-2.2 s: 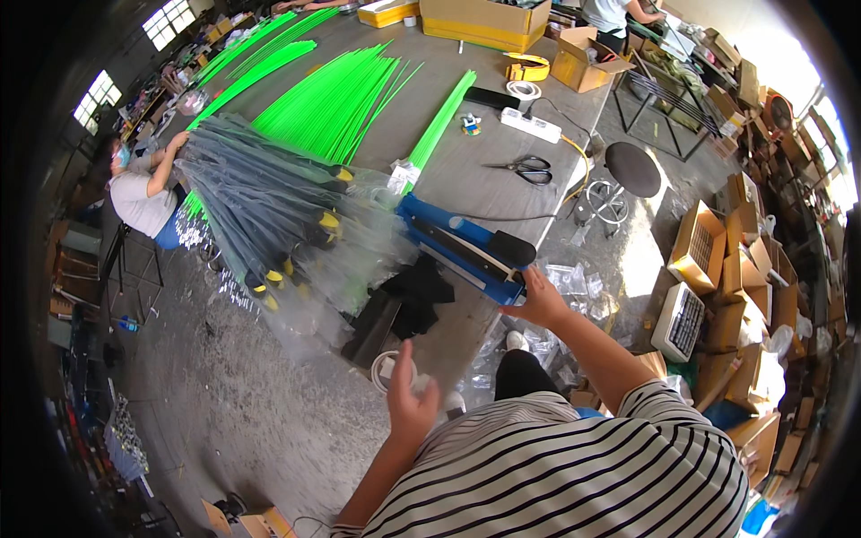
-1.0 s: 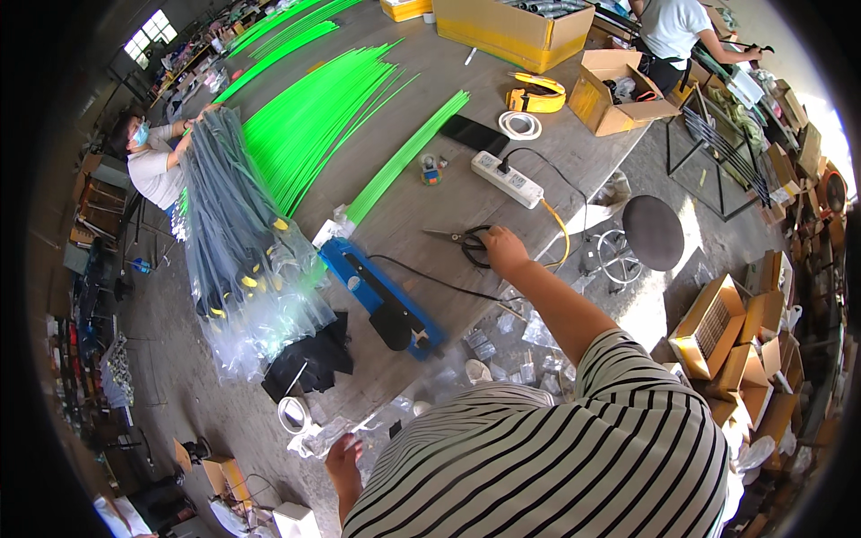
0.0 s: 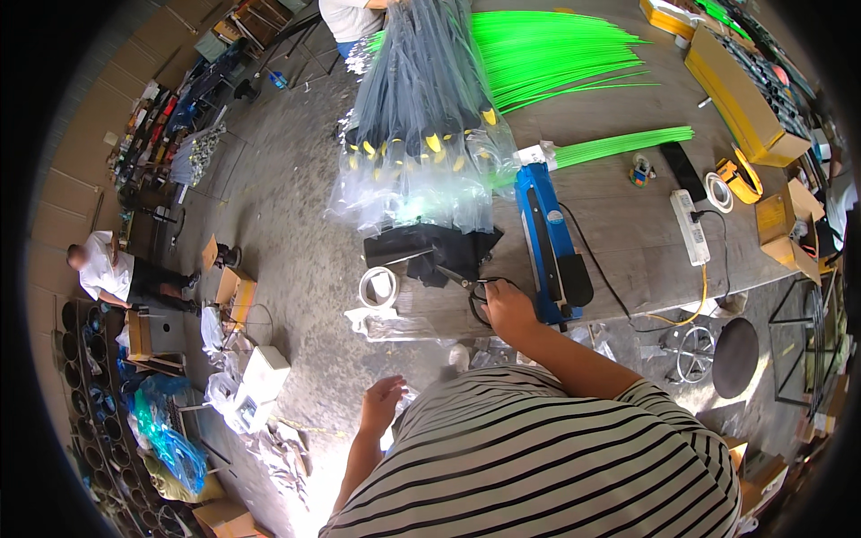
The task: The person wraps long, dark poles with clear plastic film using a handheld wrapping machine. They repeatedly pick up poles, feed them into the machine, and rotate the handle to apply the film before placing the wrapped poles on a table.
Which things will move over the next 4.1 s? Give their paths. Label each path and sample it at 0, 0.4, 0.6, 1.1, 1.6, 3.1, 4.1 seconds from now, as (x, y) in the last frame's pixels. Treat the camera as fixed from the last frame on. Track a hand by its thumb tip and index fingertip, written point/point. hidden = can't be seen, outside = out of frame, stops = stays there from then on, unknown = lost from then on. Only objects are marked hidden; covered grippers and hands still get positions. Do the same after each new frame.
dark pole in clear plastic sleeve: hidden hidden hidden (411, 79) (402, 113) (259, 227) (266, 265)
left hand: (400, 390)/(402, 379) (360, 322)/(362, 314) (367, 204)/(365, 195) (458, 157)/(447, 168) (467, 256)/(452, 257) (182, 203)/(200, 203) (264, 270)/(270, 261)
right hand: (485, 310)/(491, 293) (485, 298)/(484, 279) (474, 291)/(476, 274) (469, 279)/(476, 267) (445, 173)/(440, 181) (529, 380)/(521, 361) (426, 374)/(437, 350)

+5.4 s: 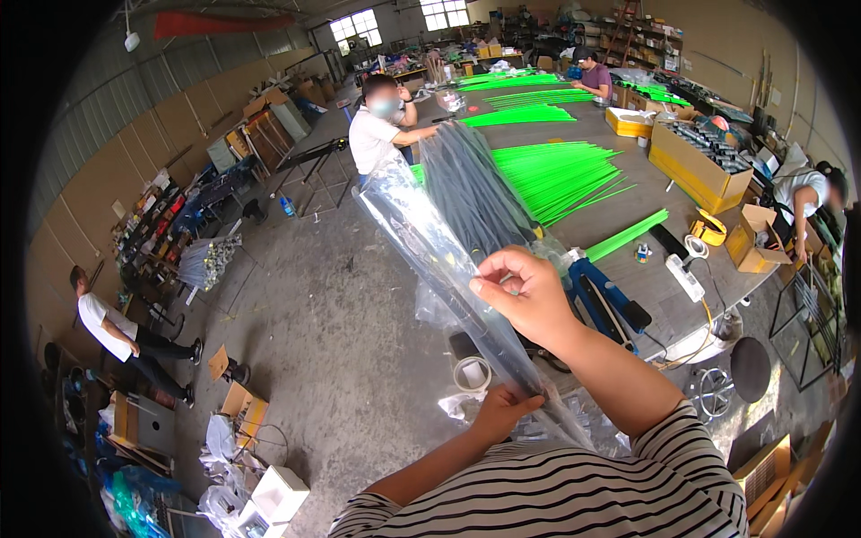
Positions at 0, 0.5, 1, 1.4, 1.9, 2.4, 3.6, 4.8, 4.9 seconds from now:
dark pole in clear plastic sleeve: (471, 309) (445, 336) (426, 340) (430, 349) (431, 358) (450, 366) (453, 346) (445, 372) (443, 370)
left hand: (540, 399)/(535, 400) (458, 347)/(461, 337) (414, 344)/(419, 332) (424, 349)/(424, 334) (349, 319)/(349, 314) (291, 303)/(300, 300) (418, 336)/(417, 327) (305, 363)/(308, 354) (305, 366)/(308, 357)
right hand: (472, 290)/(477, 275) (508, 356)/(511, 343) (526, 374)/(535, 366) (526, 379)/(532, 371) (547, 372)/(552, 371) (563, 375)/(568, 378) (560, 371)/(567, 366) (631, 347)/(634, 342) (623, 353)/(617, 357)

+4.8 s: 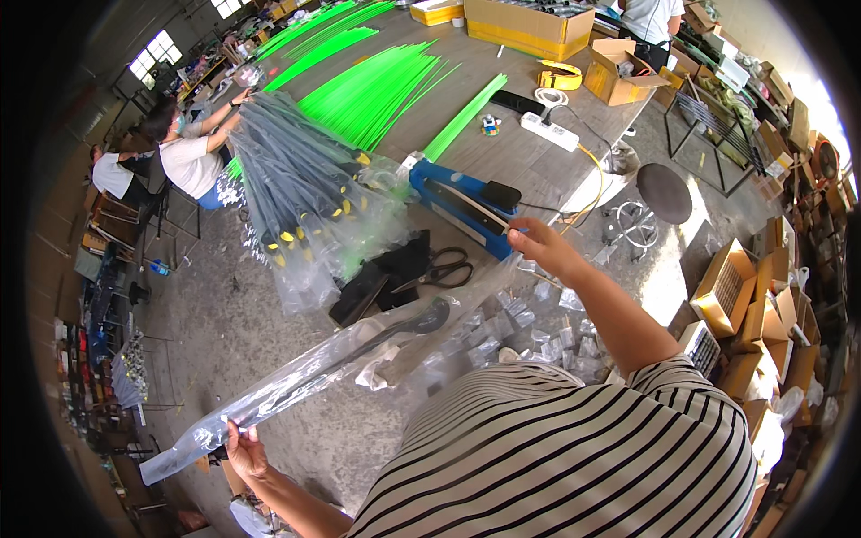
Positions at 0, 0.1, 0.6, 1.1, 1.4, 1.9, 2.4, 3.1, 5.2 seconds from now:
dark pole in clear plastic sleeve: (330, 366) (328, 364) (326, 358) (333, 361) (341, 360) (363, 360) (381, 326) (385, 320) (383, 327)
left hand: (229, 427)/(226, 417) (230, 430)/(227, 419) (233, 437)/(231, 427) (235, 440)/(229, 429) (240, 439)/(233, 427) (270, 429)/(269, 419) (314, 393)/(312, 385) (326, 388)/(325, 383) (332, 384)/(333, 379)
right hand: (510, 235)/(514, 225) (504, 246)/(504, 248) (546, 215)/(544, 219) (520, 245)/(520, 250) (524, 234)/(516, 242) (525, 229)/(518, 233) (512, 190)/(509, 196) (501, 178)/(499, 184) (532, 235)/(520, 220)

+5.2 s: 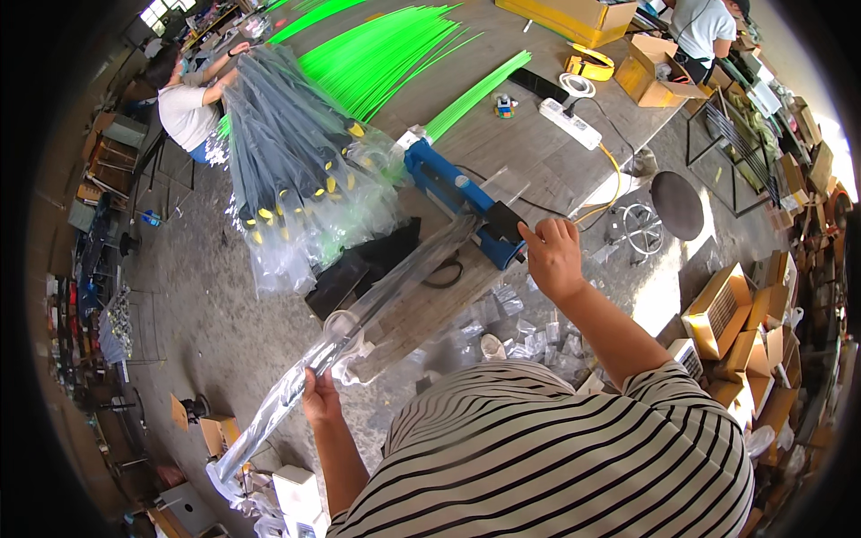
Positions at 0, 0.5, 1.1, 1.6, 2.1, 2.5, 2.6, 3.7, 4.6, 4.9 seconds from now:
dark pole in clear plastic sleeve: (363, 312) (361, 308) (349, 327) (299, 388) (481, 104) (489, 124) stops
dark pole in clear plastic sleeve: hidden hidden hidden hidden hidden hidden hidden (215, 209) (256, 339) (260, 348)
left hand: (305, 371)/(306, 364) (303, 366)/(304, 359) (282, 386)/(284, 378) (250, 395)/(250, 381) (313, 362)/(321, 357) (320, 383)/(327, 377) (325, 393)/(332, 387) (262, 379)/(269, 370) (264, 346)/(265, 338) (282, 354)/(281, 345)
right hand: (534, 246)/(524, 227) (533, 246)/(523, 227) (498, 304)/(486, 284) (451, 393)/(440, 375) (585, 219)/(593, 220) (540, 156)/(547, 141) (428, 110)/(432, 96) (407, 305)/(416, 290) (486, 373)/(480, 367) (475, 361)/(471, 354)

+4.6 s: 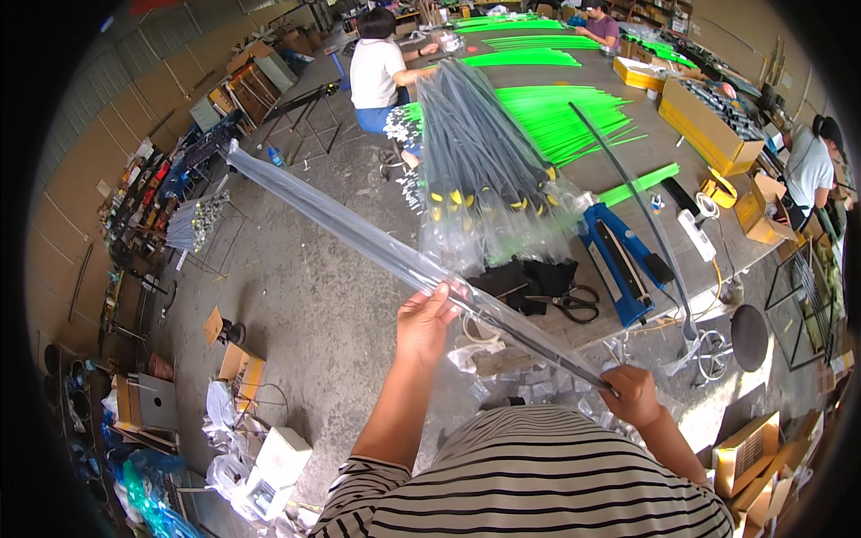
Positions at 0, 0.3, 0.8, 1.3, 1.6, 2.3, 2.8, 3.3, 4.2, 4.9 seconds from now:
dark pole in clear plastic sleeve: (437, 280) (449, 286) (479, 316) (481, 319) (469, 321) (506, 323) (531, 313) (521, 315) stops
left hand: (446, 288)/(447, 283) (468, 300)/(470, 293) (345, 304)/(357, 298) (347, 311)/(357, 305) (349, 313)/(357, 307) (444, 329)/(439, 320) (471, 333)/(468, 327) (470, 330)/(466, 323) (472, 329)/(466, 323) (472, 322)/(474, 320)
right hand: (605, 390)/(606, 380) (604, 376)/(606, 367) (663, 312)/(661, 308) (649, 312)/(642, 320) (638, 309)/(631, 327) (663, 285)/(662, 295) (649, 249)/(651, 258) (675, 264)/(677, 254) (661, 316)/(657, 297) (659, 317)/(655, 298)

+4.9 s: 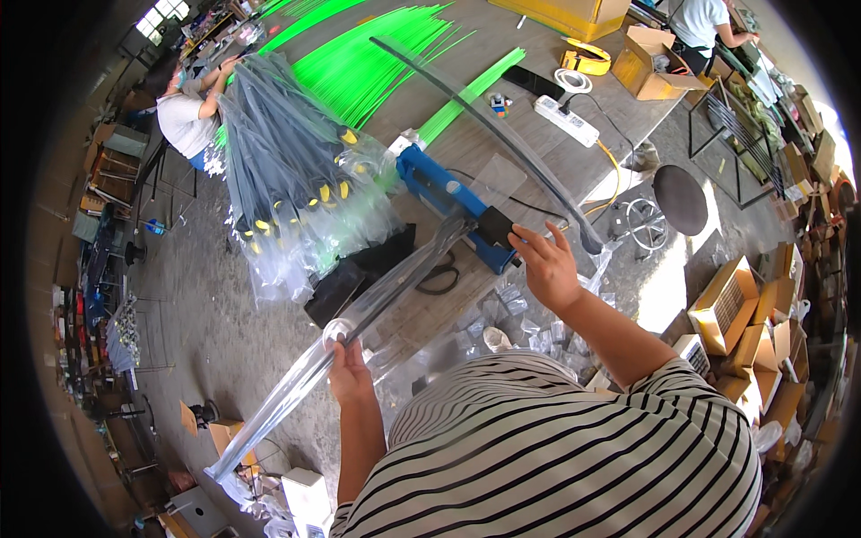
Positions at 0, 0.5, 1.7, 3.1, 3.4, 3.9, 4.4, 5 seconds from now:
dark pole in clear plastic sleeve: (361, 323) (338, 355) (483, 125) (481, 117) stops
yellow-tipped dark pole in clear sleeve: hidden hidden hidden (267, 176) (271, 254) (251, 321) (279, 352) (284, 369)
left hand: (333, 345)/(337, 338) (297, 382)/(294, 372) (356, 423)/(356, 413) (304, 393)/(308, 383) (218, 302)/(238, 286) (251, 321)/(253, 317) (231, 373)/(229, 364) (217, 410)/(212, 394)
right hand: (532, 255)/(516, 237) (452, 342)/(429, 320) (543, 162)/(548, 143) (423, 263)/(419, 249) (490, 380)/(484, 367) (519, 366)/(497, 354) (497, 284)/(518, 232) (535, 251)/(534, 253)

